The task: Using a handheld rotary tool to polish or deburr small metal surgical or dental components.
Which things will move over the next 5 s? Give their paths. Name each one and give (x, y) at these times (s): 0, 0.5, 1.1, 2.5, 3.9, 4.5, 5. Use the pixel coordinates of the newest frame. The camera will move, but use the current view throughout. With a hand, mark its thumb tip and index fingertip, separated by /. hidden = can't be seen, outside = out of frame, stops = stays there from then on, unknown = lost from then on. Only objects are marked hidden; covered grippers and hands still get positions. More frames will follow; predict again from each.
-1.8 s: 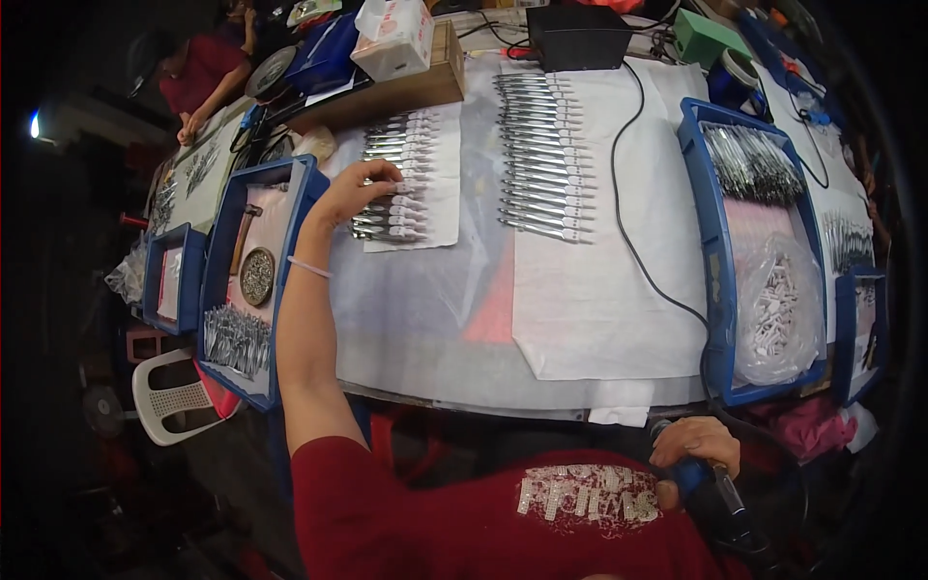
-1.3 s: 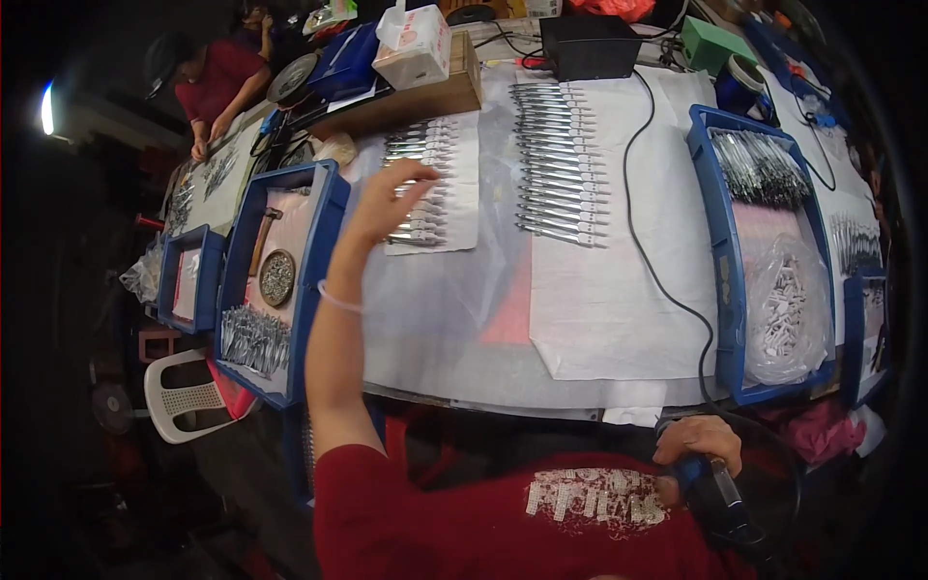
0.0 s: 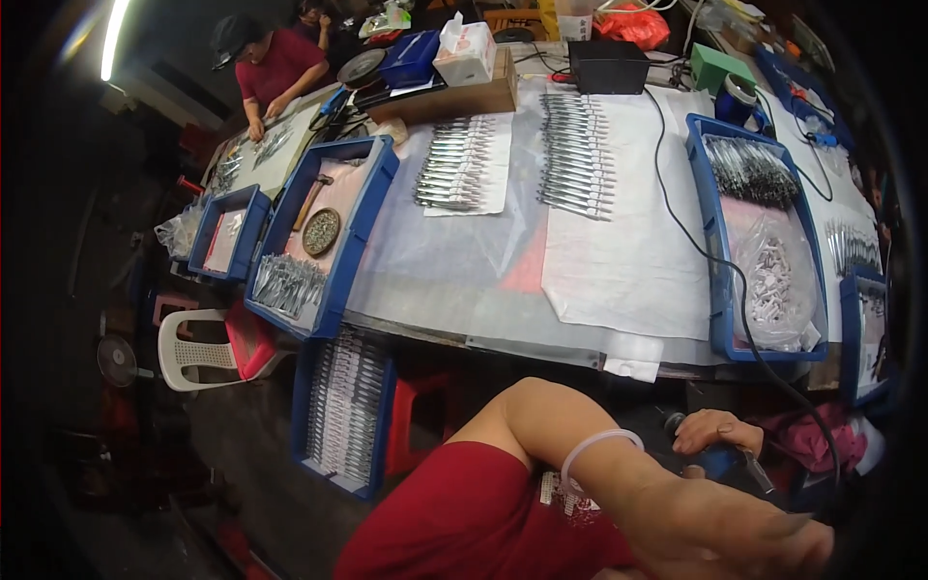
blue and black corded rotary tool: (718, 458) (739, 406) (730, 390) (663, 385) (661, 394) (687, 395) (666, 384)
slim metal instrument with white tip: (574, 209) (574, 209) (577, 211) (597, 397) (619, 393) stops
right hand: (681, 479)/(729, 428) (690, 416)/(728, 370) (677, 406)/(717, 351) (648, 394)/(665, 366) (638, 406)/(648, 372) (657, 429)/(694, 376) (629, 418)/(660, 374)

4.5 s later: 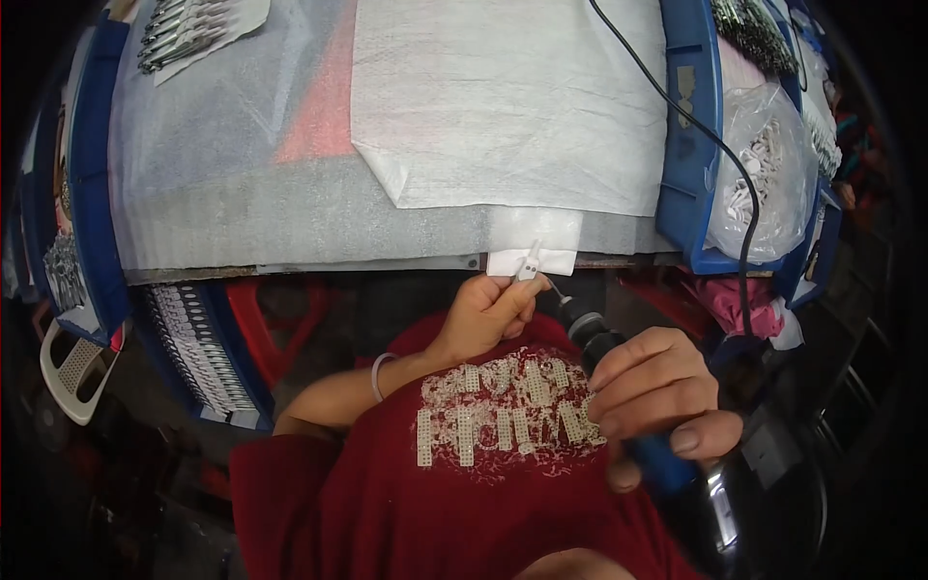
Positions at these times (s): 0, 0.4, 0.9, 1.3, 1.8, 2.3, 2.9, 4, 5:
blue and black corded rotary tool: (660, 442) (629, 421) (608, 422) (608, 420) (630, 423) (623, 419) (628, 413) (632, 419) (669, 409)
right hand: (601, 473)/(681, 427) (559, 456)/(625, 418) (544, 438)/(579, 409) (542, 438)/(573, 405) (571, 463)/(637, 407) (554, 441)/(590, 406) (559, 438)/(602, 400) (579, 436)/(629, 401) (612, 444)/(681, 373)

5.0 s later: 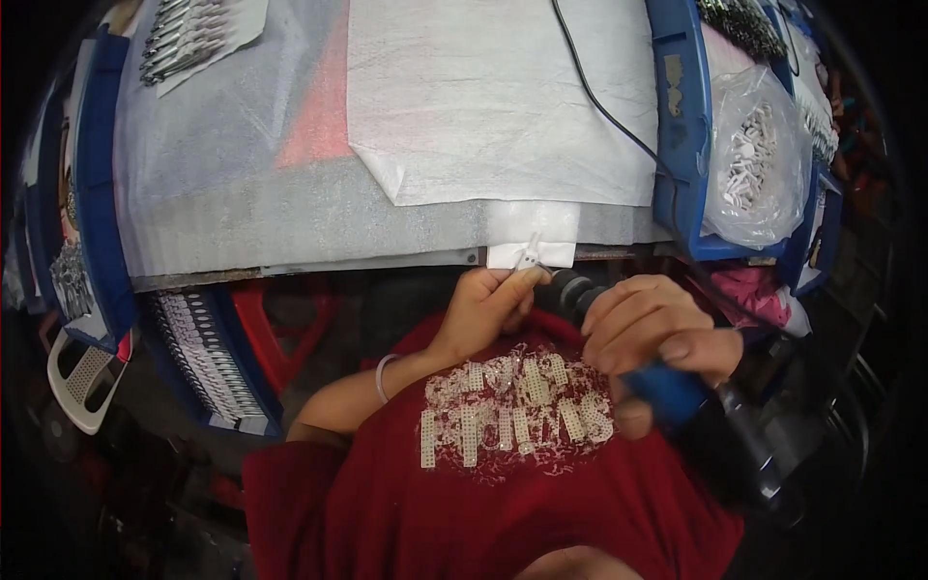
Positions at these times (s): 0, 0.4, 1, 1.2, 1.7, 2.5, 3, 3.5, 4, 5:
blue and black corded rotary tool: (670, 394) (627, 267) (653, 335) (646, 321) (598, 322) (594, 325) (448, 214) (480, 211) (458, 248) (747, 412)
slim metal instrument with white tip: (525, 264) (502, 300) (158, 13) outside outside hidden hidden hidden hidden hidden
left hand: (530, 272)/(542, 292) (511, 285)/(534, 285) (171, 4)/outside outside (176, 15)/outside (551, 358)/(616, 269) (515, 320)/(519, 179) (523, 296)/(558, 180) (491, 347)/(486, 202) (470, 284)/(493, 260)
right hand: (613, 434)/(681, 355) (573, 281)/(590, 246) (576, 330)/(614, 282) (564, 322)/(607, 264) (518, 335)/(559, 276) (599, 275)/(597, 274) (576, 247)/(576, 238) (577, 239)/(576, 232) (568, 238)/(562, 231) (694, 442)/(764, 357)

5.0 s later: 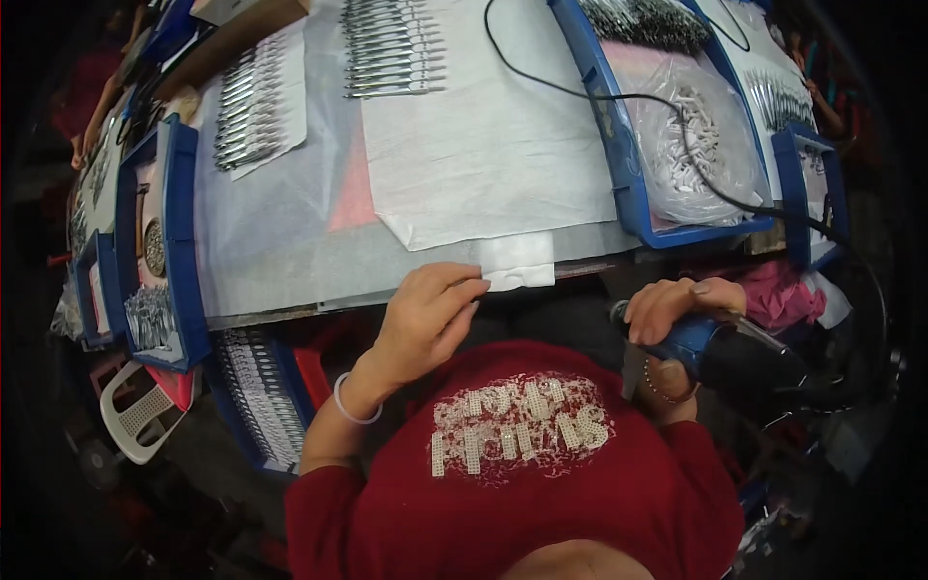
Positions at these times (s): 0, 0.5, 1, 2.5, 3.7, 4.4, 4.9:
blue and black corded rotary tool: (703, 345) (684, 329) (672, 329) (644, 328) (576, 279) (614, 313) (591, 296)
slim metal instrument with white tip: (394, 93) (394, 93) (413, 95) (510, 318) (518, 307) (523, 295) (519, 296)
left hand: (470, 304)/(481, 281) (399, 106)/(404, 89) (412, 104)/(406, 91) (508, 305)/(534, 316) (507, 292)/(538, 311) (530, 302)/(548, 306) (523, 301)/(542, 309)
right hand: (657, 386)/(702, 290) (629, 365)/(668, 276) (606, 365)/(635, 278) (577, 350)/(593, 289) (534, 304)/(543, 263) (566, 328)/(575, 280) (556, 312)/(562, 276)

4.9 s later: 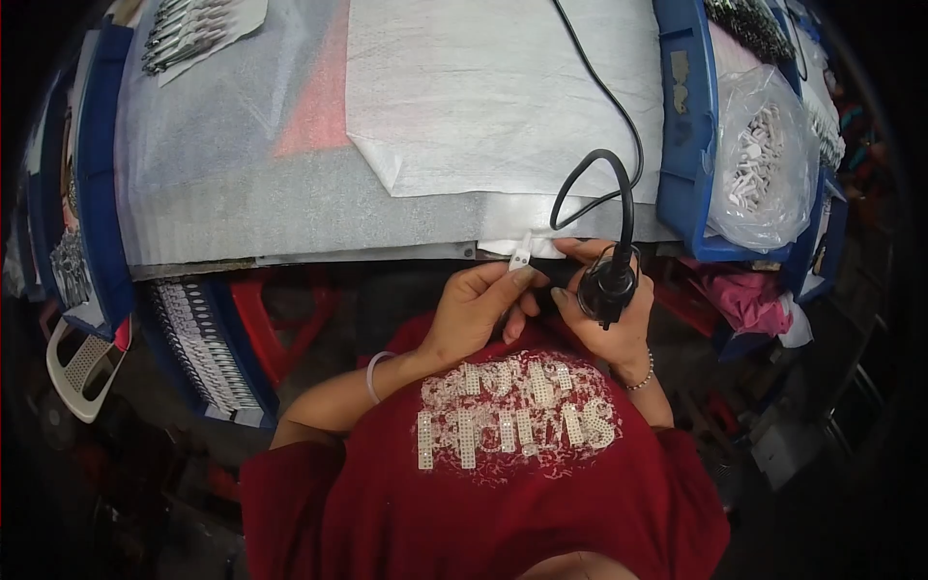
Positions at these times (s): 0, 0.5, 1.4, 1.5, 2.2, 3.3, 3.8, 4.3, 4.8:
blue and black corded rotary tool: (608, 286) (609, 277) (649, 297) (647, 298) (626, 303) (640, 422) (619, 409) (597, 411) (599, 414)
left hand: (522, 271)/(541, 282) (523, 266)/(542, 285) (522, 273)/(540, 289) (522, 272)/(540, 289) (515, 261)/(541, 284) (528, 272)/(545, 286) (528, 273)/(535, 304) (531, 275)/(541, 300) (531, 275)/(532, 310)
right hand: (560, 293)/(579, 253) (574, 281)/(591, 244) (577, 298)/(602, 258) (576, 300)/(600, 260) (561, 304)/(582, 260) (597, 497)/(676, 427) (561, 469)/(625, 414) (520, 451)/(574, 407) (525, 442)/(568, 398)

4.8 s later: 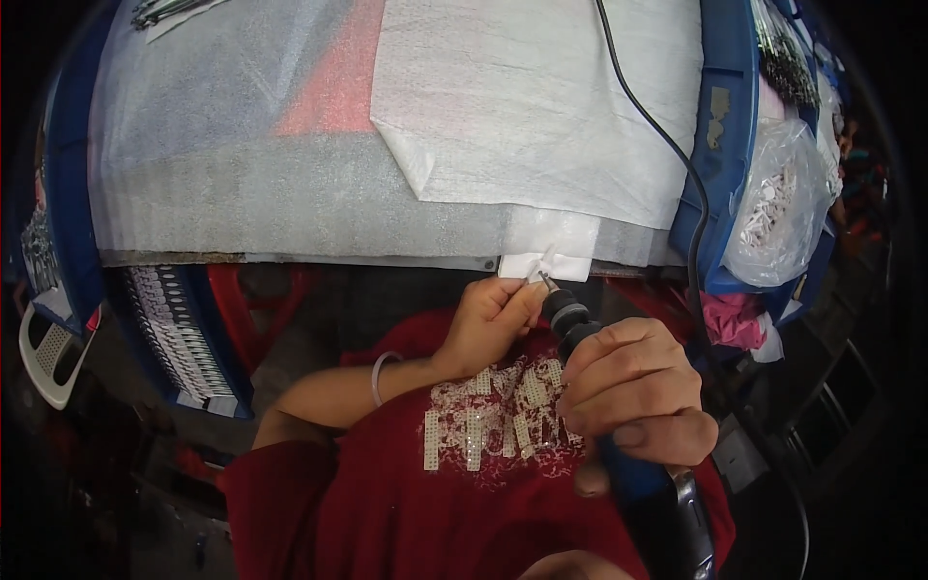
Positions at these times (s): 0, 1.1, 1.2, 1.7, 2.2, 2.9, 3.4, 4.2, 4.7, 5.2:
blue and black corded rotary tool: (631, 447) (641, 434) (639, 430) (654, 439) (638, 433) (632, 436) (658, 441) (713, 440) (720, 375) (691, 379)
slim metal instrument with white tip: (535, 274) (533, 275) (532, 275) (531, 273) (532, 273) (534, 275) (532, 276) (530, 271) (452, 314) hidden
left hand: (540, 285)/(537, 319) (537, 286)/(549, 302) (538, 286)/(549, 303) (537, 283)/(548, 303) (536, 283)/(541, 309) (536, 286)/(535, 317) (535, 287)/(549, 299) (535, 282)/(550, 297) (439, 322)/(486, 288) unknown
right hand: (556, 469)/(605, 433) (579, 484)/(641, 433) (581, 484)/(640, 430) (586, 496)/(652, 439) (576, 499)/(642, 438) (575, 494)/(628, 436) (595, 496)/(658, 439) (664, 490)/(743, 406) (663, 381)/(692, 305) (617, 374)/(654, 321)

